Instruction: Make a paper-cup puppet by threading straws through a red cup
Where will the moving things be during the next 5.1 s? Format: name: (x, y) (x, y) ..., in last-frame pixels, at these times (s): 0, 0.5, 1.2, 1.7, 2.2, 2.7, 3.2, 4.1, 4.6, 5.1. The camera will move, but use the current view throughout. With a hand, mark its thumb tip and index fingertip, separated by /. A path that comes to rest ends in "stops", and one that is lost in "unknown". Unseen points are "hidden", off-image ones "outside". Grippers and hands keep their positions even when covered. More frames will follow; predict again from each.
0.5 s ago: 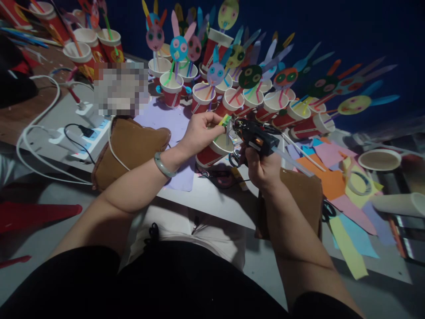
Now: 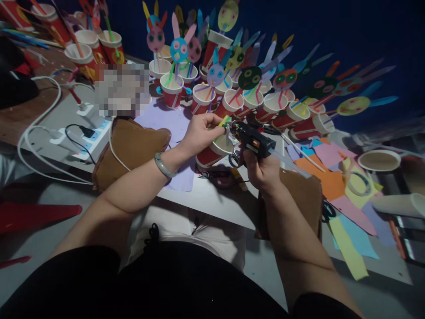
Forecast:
red paper cup with straws: (214, 152) (214, 153) (190, 112) (178, 100) (191, 116) (196, 121) (198, 126) (201, 130) (202, 132) (203, 133)
black hot glue gun: (253, 139) (250, 139) (265, 131) (261, 135) (261, 142) stops
yellow glue tube: (239, 179) (239, 179) (239, 179) (239, 179) (239, 179) (239, 179) (241, 168) (249, 165) (254, 163) hidden
left hand: (223, 129)/(225, 127) (225, 130)/(225, 128) (188, 75)/(183, 93) (148, 56)/(177, 83) (192, 73)/(190, 95) (205, 87)/(201, 97) (203, 98)/(202, 99) (207, 101)/(207, 101) (209, 104)/(210, 103) (208, 103)/(208, 107)
right hand: (244, 149)/(232, 154) (243, 149)/(232, 150) (260, 142)/(272, 133) (258, 145)/(270, 133) (244, 158)/(247, 153) (212, 204)/(221, 188) (233, 180)/(234, 174) (234, 177)/(236, 169) (232, 170)/(232, 163) (233, 168)/(234, 169)

